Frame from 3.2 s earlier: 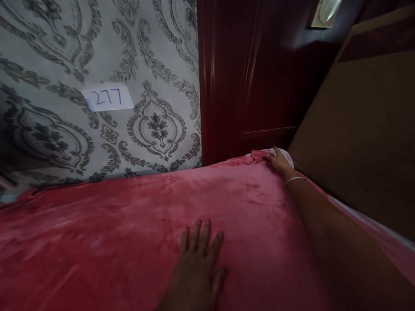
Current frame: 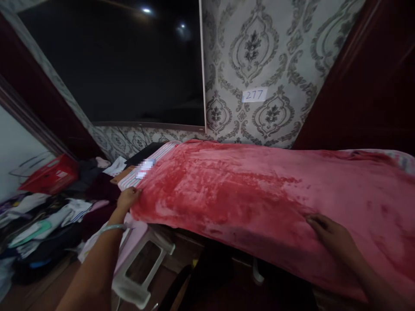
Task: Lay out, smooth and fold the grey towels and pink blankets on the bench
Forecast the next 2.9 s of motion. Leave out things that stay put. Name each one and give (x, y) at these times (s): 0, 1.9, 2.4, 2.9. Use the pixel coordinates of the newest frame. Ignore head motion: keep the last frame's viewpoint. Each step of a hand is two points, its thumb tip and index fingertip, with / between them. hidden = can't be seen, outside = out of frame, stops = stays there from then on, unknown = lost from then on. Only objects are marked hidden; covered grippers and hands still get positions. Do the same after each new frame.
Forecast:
pink fleece blanket: (259, 190) (236, 171) (231, 174) (231, 180)
left hand: (140, 189)/(139, 194) (235, 168)/(233, 161) (231, 169)/(229, 159) (229, 170)/(233, 159)
right hand: (308, 219)/(305, 220) outside outside outside

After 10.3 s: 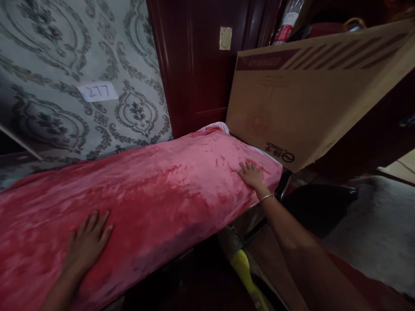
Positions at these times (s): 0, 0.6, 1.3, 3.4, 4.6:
right hand: (238, 169)/(240, 163) (234, 168)/(238, 162) (248, 167)/(251, 162) (248, 160)/(247, 156) (199, 184)/(198, 175)

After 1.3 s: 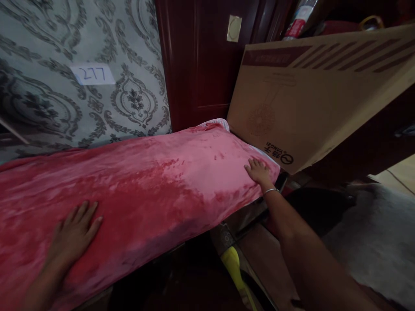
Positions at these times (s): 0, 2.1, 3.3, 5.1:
right hand: (246, 165)/(249, 160) (247, 158)/(246, 154) (196, 179)/(195, 170) unknown

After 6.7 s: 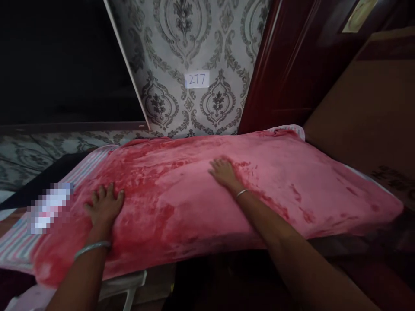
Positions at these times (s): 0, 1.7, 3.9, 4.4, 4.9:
left hand: (121, 189)/(111, 184) (178, 174)/(174, 171) unknown
right hand: (210, 171)/(211, 164) (254, 178)/(253, 167) (267, 157)/(266, 151) (262, 145)/(260, 140) (279, 145)/(280, 141)

